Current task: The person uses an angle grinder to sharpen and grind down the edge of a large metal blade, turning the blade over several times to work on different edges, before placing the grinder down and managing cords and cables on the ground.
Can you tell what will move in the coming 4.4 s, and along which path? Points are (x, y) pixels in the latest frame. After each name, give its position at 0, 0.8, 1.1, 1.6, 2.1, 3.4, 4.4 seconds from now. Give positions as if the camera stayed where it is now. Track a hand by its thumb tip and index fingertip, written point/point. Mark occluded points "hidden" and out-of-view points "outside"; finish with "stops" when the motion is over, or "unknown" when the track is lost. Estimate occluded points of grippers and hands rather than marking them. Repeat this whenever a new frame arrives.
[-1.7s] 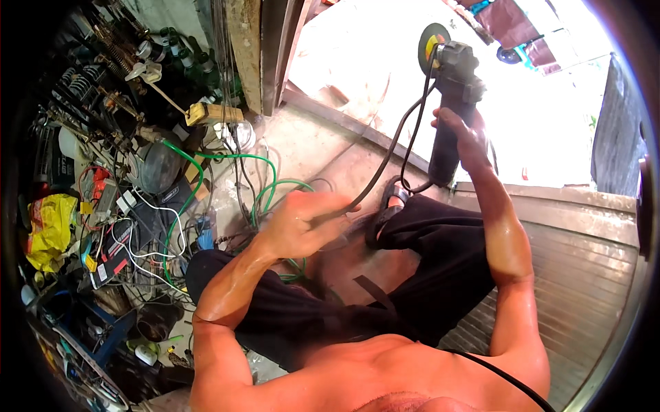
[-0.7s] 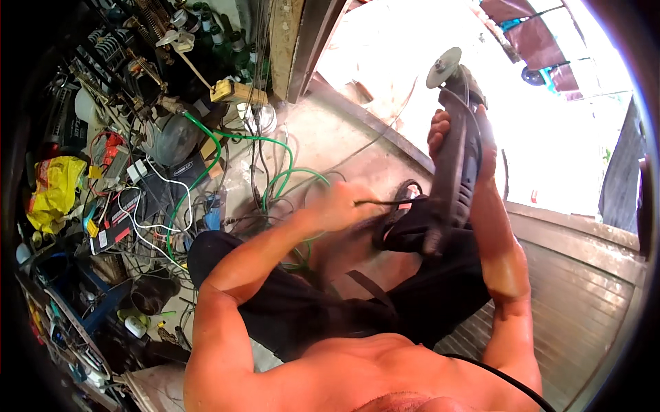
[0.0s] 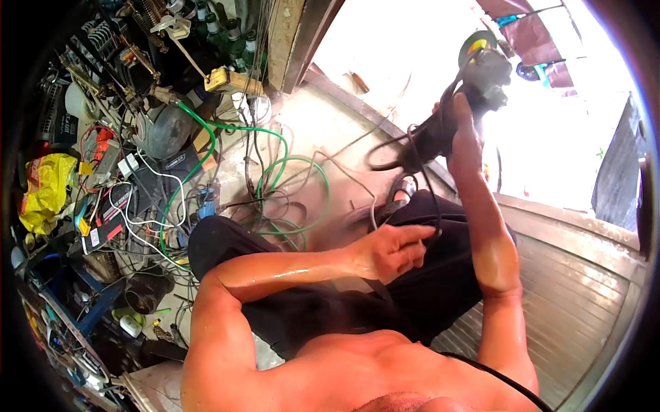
black angle grinder with cord: (459, 103) (443, 127) (445, 110) (424, 148) (426, 135) (425, 111) (426, 117)
left hand: (421, 252)/(433, 235) (318, 143)/(301, 147) (405, 215)/(418, 201) (368, 190)/(363, 188) (339, 151)/(331, 147) (404, 199)/(411, 183) (404, 205)/(411, 195)
right hand: (460, 97)/(452, 96) (439, 117)/(433, 116) (425, 117)/(435, 108) (449, 102)/(418, 114) (413, 138)/(417, 127) (403, 127)/(415, 114) (404, 127)/(416, 114)

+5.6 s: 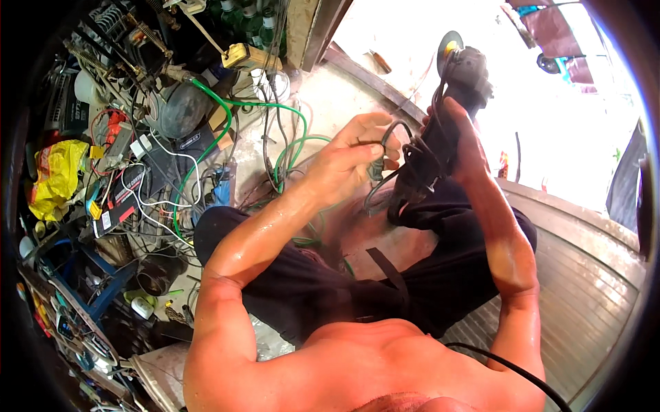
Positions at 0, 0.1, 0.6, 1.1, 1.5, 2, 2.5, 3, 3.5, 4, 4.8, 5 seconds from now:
black angle grinder with cord: (445, 122) (452, 121) (455, 121) (440, 120) (439, 144) (432, 144) (431, 143) (424, 136) (416, 132) (405, 131) (399, 135) (398, 136)
left hand: (378, 150)/(390, 121) (387, 153)/(401, 126) (398, 160)/(399, 149) (385, 151)/(394, 165) (375, 129)/(375, 123) (359, 88)/(387, 90) (358, 92)/(378, 90) (385, 121)/(384, 115) (392, 127)/(389, 133) (380, 136)/(366, 139) (362, 122)/(370, 123) (360, 125)/(365, 124)
right hand: (448, 99)/(432, 107) (453, 101)/(435, 110) (459, 97)/(438, 107) (445, 97)/(425, 109) (447, 105)/(425, 124) (436, 123)/(406, 136) (445, 125)/(409, 133) (424, 137)/(405, 128) (407, 142)/(407, 126) (395, 148)/(404, 131) (389, 139)/(394, 136) (386, 137)/(393, 134)

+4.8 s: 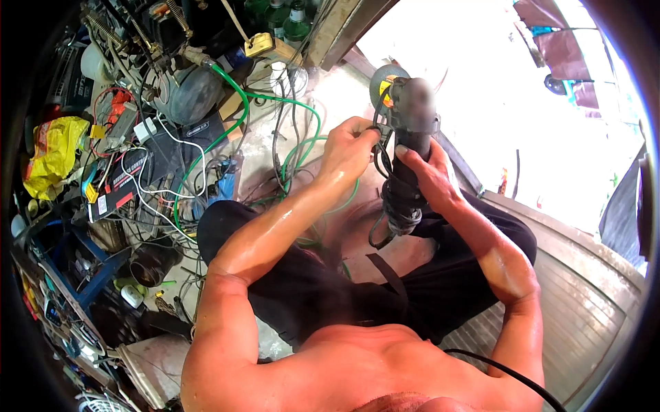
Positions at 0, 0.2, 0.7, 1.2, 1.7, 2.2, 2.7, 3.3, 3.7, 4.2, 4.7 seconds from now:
black angle grinder with cord: (408, 146) (406, 147) (402, 145) (403, 149) (394, 152) (379, 161) (408, 105) (376, 89) (370, 99) (368, 147) (368, 147)
bunch of dark cables: hidden hidden hidden hidden hidden hidden (173, 228) (173, 228) (173, 228) (231, 258) (222, 270)
left hand: (373, 130)/(380, 132) (369, 133)/(374, 132) (369, 126)/(367, 119) (388, 134)/(381, 108) (393, 136)/(378, 111) (361, 137)/(341, 98) (240, 202)/(231, 178) (220, 262)/(221, 259) (233, 214)/(219, 206) (265, 229)/(257, 228) (264, 235)/(254, 234)
right hand: (400, 151)/(402, 147) (397, 149)/(401, 145) (401, 138)/(396, 140) (404, 137)/(399, 141) (398, 151)/(394, 146) (390, 144)/(383, 148) (401, 94)/(408, 103) (381, 92)/(384, 93) (386, 100)/(399, 95) (237, 183)/(211, 177) (238, 176)/(216, 176)

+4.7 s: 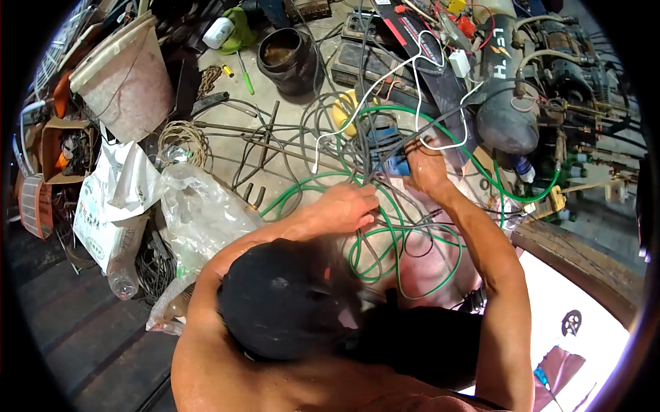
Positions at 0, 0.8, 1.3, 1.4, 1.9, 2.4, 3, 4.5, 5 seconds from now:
blue electric drill: (392, 157) (450, 225) (467, 260) (467, 270) (486, 295) (501, 314) (494, 311) stops
bunch of dark cables: (371, 198) (400, 215) (381, 218) (383, 216) (423, 210) (413, 205) (410, 207) (402, 190) (394, 188)
left hand: (370, 222)/(369, 209) (384, 221)/(383, 211) (369, 226)/(374, 210) (373, 224)/(380, 207) (375, 218)/(386, 203) (365, 211)/(374, 199) (372, 211)/(377, 203) (374, 170)/(375, 164) (373, 110)/(369, 101)
right hand: (411, 172)/(411, 147) (465, 275)/(471, 248) (471, 301)/(483, 274) (472, 310)/(484, 286) (476, 330)/(486, 320) (473, 340)/(487, 335) (470, 340)/(477, 342) (495, 322)/(494, 329) (496, 304)/(498, 307)

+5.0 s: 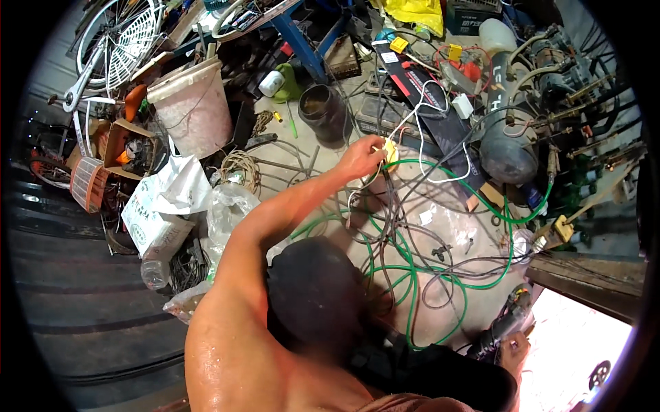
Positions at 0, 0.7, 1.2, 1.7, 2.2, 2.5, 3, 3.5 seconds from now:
white cable: (421, 134) (420, 139) (437, 130) (436, 133) (437, 139) stops
grey rectangular battery: (377, 115) (377, 115) (377, 115) (377, 115) (377, 115) (377, 115) (382, 117) (376, 133)
left hand: (384, 151)/(382, 145) (421, 134)/(411, 128) (433, 113)/(431, 108) (415, 143)/(411, 127) (435, 156)/(429, 130) (403, 124)/(402, 112) (385, 106)/(377, 99) (379, 146)/(360, 121)
right hand: (505, 340)/(507, 344) (496, 343)/(497, 345) (499, 333)/(500, 337) (504, 302)/(507, 305) (442, 263)/(449, 260) (421, 241)/(428, 243) stops

